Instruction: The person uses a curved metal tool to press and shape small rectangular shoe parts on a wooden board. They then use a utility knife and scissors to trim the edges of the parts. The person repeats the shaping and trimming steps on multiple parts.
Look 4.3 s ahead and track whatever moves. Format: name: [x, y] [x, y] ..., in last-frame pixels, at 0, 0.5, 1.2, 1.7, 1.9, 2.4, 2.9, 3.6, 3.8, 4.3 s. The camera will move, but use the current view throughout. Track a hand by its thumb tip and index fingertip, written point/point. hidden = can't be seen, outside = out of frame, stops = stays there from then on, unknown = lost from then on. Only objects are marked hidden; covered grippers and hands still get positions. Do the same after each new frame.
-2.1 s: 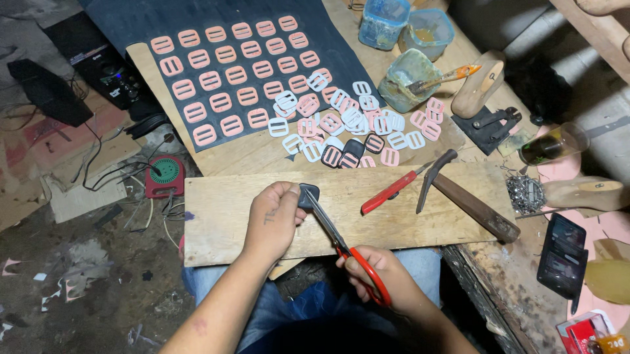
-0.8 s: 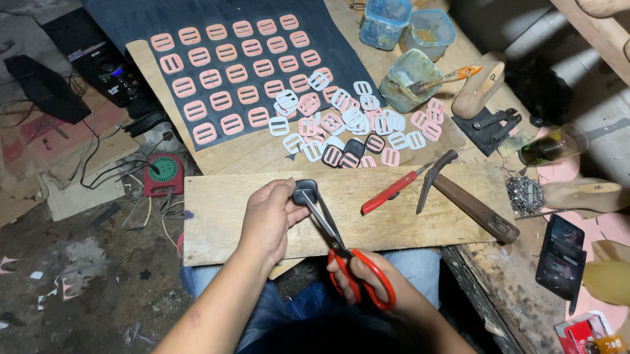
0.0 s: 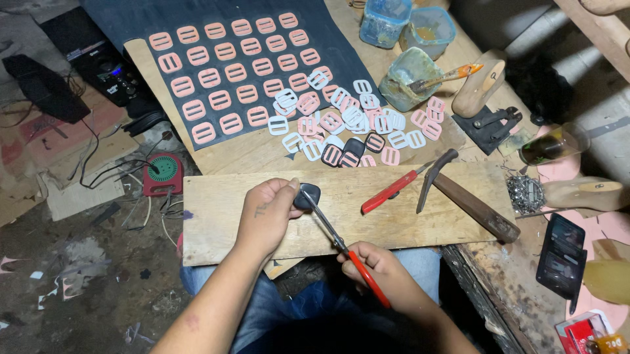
black leather-covered buckle: [307, 196] [308, 195] [307, 199] [323, 207] [330, 213] [329, 219] [336, 220] [341, 214] [338, 221] [340, 222]
red-handled scissors: [345, 250] [345, 250] [388, 163] [393, 161] stops
left hand: [296, 182]/[305, 195] [295, 184]/[305, 195] [309, 202]/[311, 184] [324, 218]/[323, 199] [334, 224]/[336, 207] [330, 225]/[331, 207] [336, 230]/[338, 208] [329, 226]/[335, 226] [331, 228]/[325, 226] [336, 233]/[336, 217]
right hand: [345, 268]/[339, 264] [346, 264]/[342, 266] [394, 186]/[412, 177] [347, 212]/[348, 199] [342, 216]/[342, 203] [342, 230]/[335, 215] [346, 234]/[343, 224] [351, 225]/[348, 218] [352, 222]/[350, 214] [345, 228]/[348, 217]

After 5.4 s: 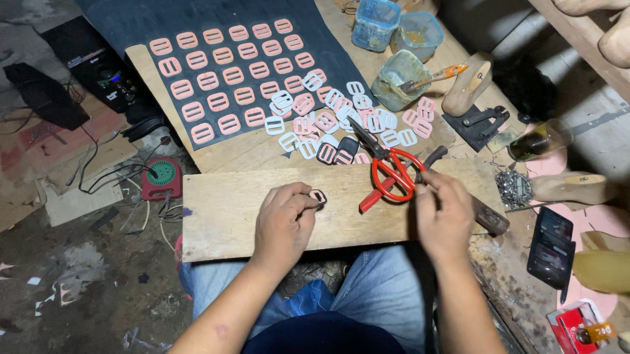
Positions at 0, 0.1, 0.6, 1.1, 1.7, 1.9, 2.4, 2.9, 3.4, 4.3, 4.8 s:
black leather-covered buckle: [316, 198] [311, 196] [311, 196] [309, 198] [310, 198] [315, 195] [315, 193] [315, 192] [316, 201] [328, 211] [331, 217]
wooden-handled hammer with curved metal head: [453, 193] [453, 193] [492, 176] [348, 216] [347, 208] [349, 203] [340, 201] [346, 205] [378, 242] [371, 257] [361, 262]
left hand: [311, 210]/[312, 204] [306, 207]/[310, 201] [312, 210]/[313, 198] [312, 209]/[299, 180] [315, 208]/[303, 184] [320, 205]/[311, 182] [319, 205]/[306, 170] [318, 205]/[308, 179] [312, 201]/[318, 187] [317, 212]/[327, 199] [324, 214]/[328, 208]
right hand: [421, 192]/[424, 179] [439, 190]/[451, 174] [483, 185]/[505, 173] [345, 226]/[352, 220] [348, 222]/[354, 216] [351, 219]/[353, 207] [341, 220]/[343, 202] [351, 219]/[349, 206] [359, 245]/[361, 227] [355, 257]/[355, 243] [345, 263]/[345, 247]

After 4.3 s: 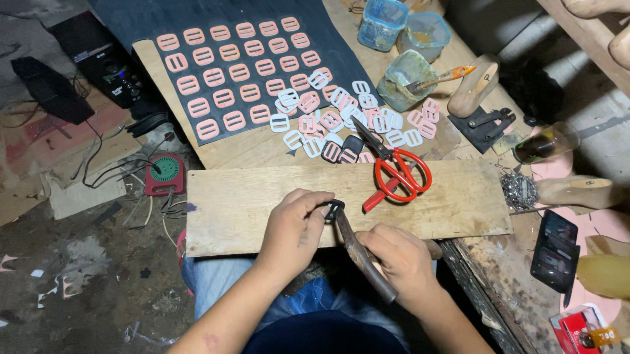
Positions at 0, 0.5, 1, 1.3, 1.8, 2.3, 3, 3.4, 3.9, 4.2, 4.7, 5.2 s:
black leather-covered buckle: [332, 209] [334, 216] [322, 205] [318, 210] [320, 213] [320, 211] [318, 212] [319, 212] [319, 218] [313, 217] [323, 218] [324, 215]
wooden-handled hammer with curved metal head: [374, 257] [364, 261] [375, 232] [364, 221] [350, 210] [350, 227] [343, 201] [355, 208] [376, 223] [383, 240] [372, 250] [362, 261]
left hand: [321, 210]/[330, 198] [327, 213]/[331, 207] [307, 210]/[316, 203] [309, 234]/[317, 215] [317, 235]/[318, 222] [317, 234]/[321, 220] [316, 231]/[317, 221] [315, 229]/[315, 218] [311, 224]/[319, 212] [313, 223]/[309, 198] [321, 225]/[319, 203] [317, 219]/[320, 208]
right hand: [357, 256]/[358, 242] [348, 262]/[348, 247] [365, 236]/[370, 218] [353, 231]/[354, 211] [335, 214]/[332, 191] [338, 235]/[333, 207] [325, 209]/[326, 195] [344, 217]/[342, 193] [372, 235]/[376, 208] [361, 244]/[361, 236] [347, 247]/[348, 232] [344, 260]/[347, 246]

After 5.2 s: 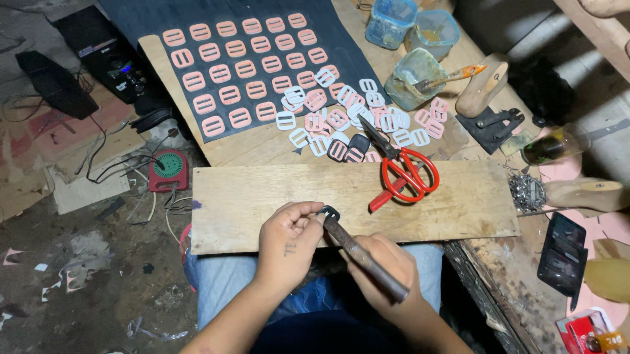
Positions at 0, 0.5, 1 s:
wooden-handled hammer with curved metal head: [367, 262] [376, 247] [384, 247]
right hand: [349, 260]/[352, 246] [355, 247]/[355, 234] [363, 246]/[371, 234]

